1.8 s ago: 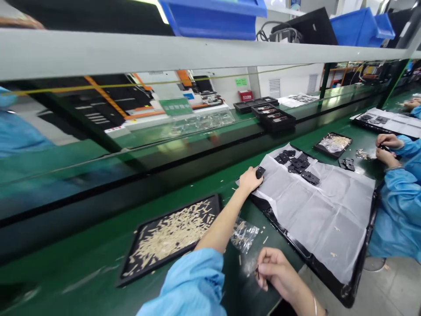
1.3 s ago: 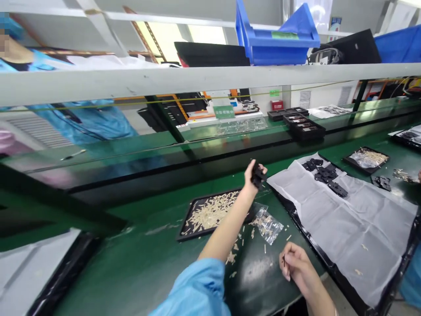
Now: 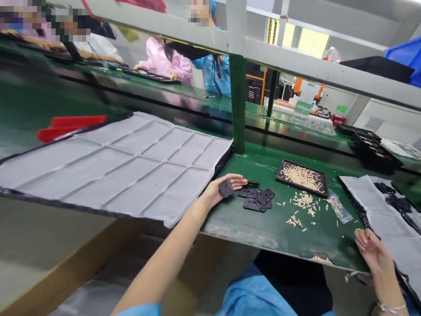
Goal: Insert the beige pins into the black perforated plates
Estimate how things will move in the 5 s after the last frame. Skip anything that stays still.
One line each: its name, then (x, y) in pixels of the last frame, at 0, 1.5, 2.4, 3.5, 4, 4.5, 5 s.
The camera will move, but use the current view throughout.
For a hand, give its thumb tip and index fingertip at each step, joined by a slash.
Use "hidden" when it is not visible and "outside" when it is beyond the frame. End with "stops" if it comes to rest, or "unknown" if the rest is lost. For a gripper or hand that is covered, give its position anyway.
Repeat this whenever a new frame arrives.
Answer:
black perforated plate: (226, 188) (295, 196) (293, 190) (294, 187) stops
left hand: (233, 174)/(242, 178) (303, 202)/(302, 202) (298, 187)/(293, 188) (302, 190)/(294, 189) stops
right hand: (370, 236)/(371, 241) (310, 187)/(311, 191) (302, 194)/(304, 198) (302, 199)/(304, 201) stops

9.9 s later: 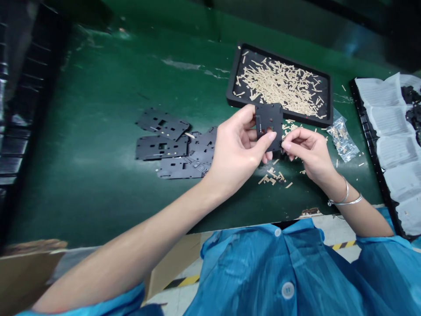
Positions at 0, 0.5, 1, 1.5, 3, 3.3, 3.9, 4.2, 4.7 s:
black perforated plate: (269, 126) (270, 127) (267, 125) (267, 124) (272, 126) (272, 133) (272, 144) (281, 146) (277, 141)
left hand: (292, 134)/(275, 128) (294, 135)/(273, 131) (288, 130)/(273, 122) (287, 131)/(271, 123) (285, 135)/(269, 126) (284, 138)/(259, 135) (288, 149)/(290, 140) (293, 155)/(292, 145) (290, 153)/(290, 133)
right hand: (277, 145)/(284, 147) (277, 146)/(285, 147) (288, 135)/(285, 137) (279, 146)/(284, 142) (287, 143)/(289, 144) (285, 149)/(291, 147) (292, 143)/(286, 150) (292, 143)/(284, 147) (292, 140)/(293, 143)

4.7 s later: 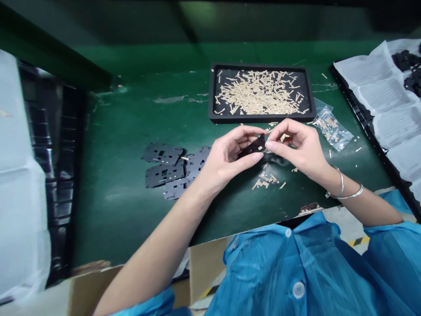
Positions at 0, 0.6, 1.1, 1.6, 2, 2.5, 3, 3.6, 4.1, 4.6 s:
black perforated plate: (253, 147) (250, 148) (252, 151) (260, 152) (249, 160) (232, 164) (221, 177) (227, 174) (231, 172) (236, 161)
left hand: (267, 156)/(266, 135) (270, 157)/(264, 135) (271, 162)/(267, 136) (261, 160)/(269, 126) (255, 140)/(276, 140) (270, 164)/(275, 151) (256, 152)/(274, 148) (246, 127)/(266, 142) (264, 141)/(266, 145) (260, 136)/(264, 135)
right hand: (258, 145)/(269, 146) (261, 148)/(269, 154) (257, 147)/(268, 150) (260, 150)/(260, 144) (257, 150)/(269, 157) (260, 161)/(264, 173) (261, 159)/(265, 171) (262, 150)/(273, 156) (258, 148)/(274, 150) (260, 144)/(275, 146)

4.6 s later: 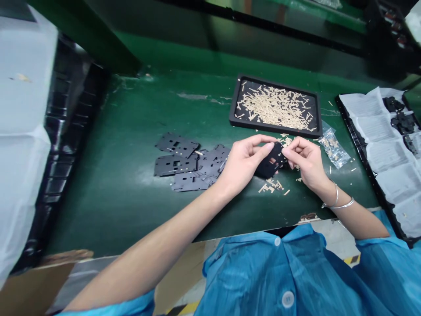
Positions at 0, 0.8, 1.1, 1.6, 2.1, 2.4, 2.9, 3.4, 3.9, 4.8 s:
black perforated plate: (271, 161) (277, 55) stops
left hand: (281, 144)/(280, 144) (262, 136)/(267, 125) (263, 138)/(269, 126) (267, 145)/(275, 138) (270, 145)/(278, 142) (270, 144)/(276, 141) (281, 152)/(281, 160) (282, 151)/(274, 160) (282, 158)/(278, 161) (278, 157)/(279, 162)

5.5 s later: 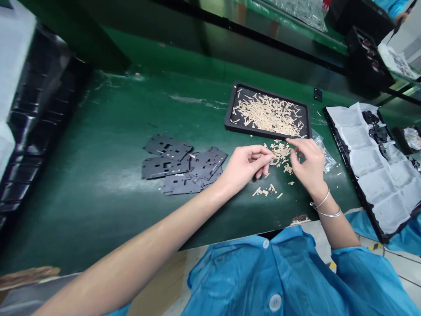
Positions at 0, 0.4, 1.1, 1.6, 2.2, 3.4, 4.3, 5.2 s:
black perforated plate: (168, 147) (168, 147) (168, 147) (168, 147) (168, 147) (168, 147) (168, 147) (255, 142)
small beige pin: (274, 157) (275, 156) (277, 158) (275, 160) (273, 158) (279, 167) hidden hidden
left hand: (274, 157)/(275, 162) (277, 158)/(275, 165) (276, 159)/(276, 164) (272, 161)/(271, 169) (277, 156)/(268, 164) (287, 170)/(271, 170) (243, 146)/(233, 137) (257, 139)/(245, 132)
right hand: (291, 148)/(284, 147) (279, 158)/(275, 162) (279, 155)/(279, 160) (277, 160)/(272, 164) (283, 153)/(281, 158) (277, 169)/(279, 170) (283, 163)/(285, 165) (284, 172)/(286, 172)

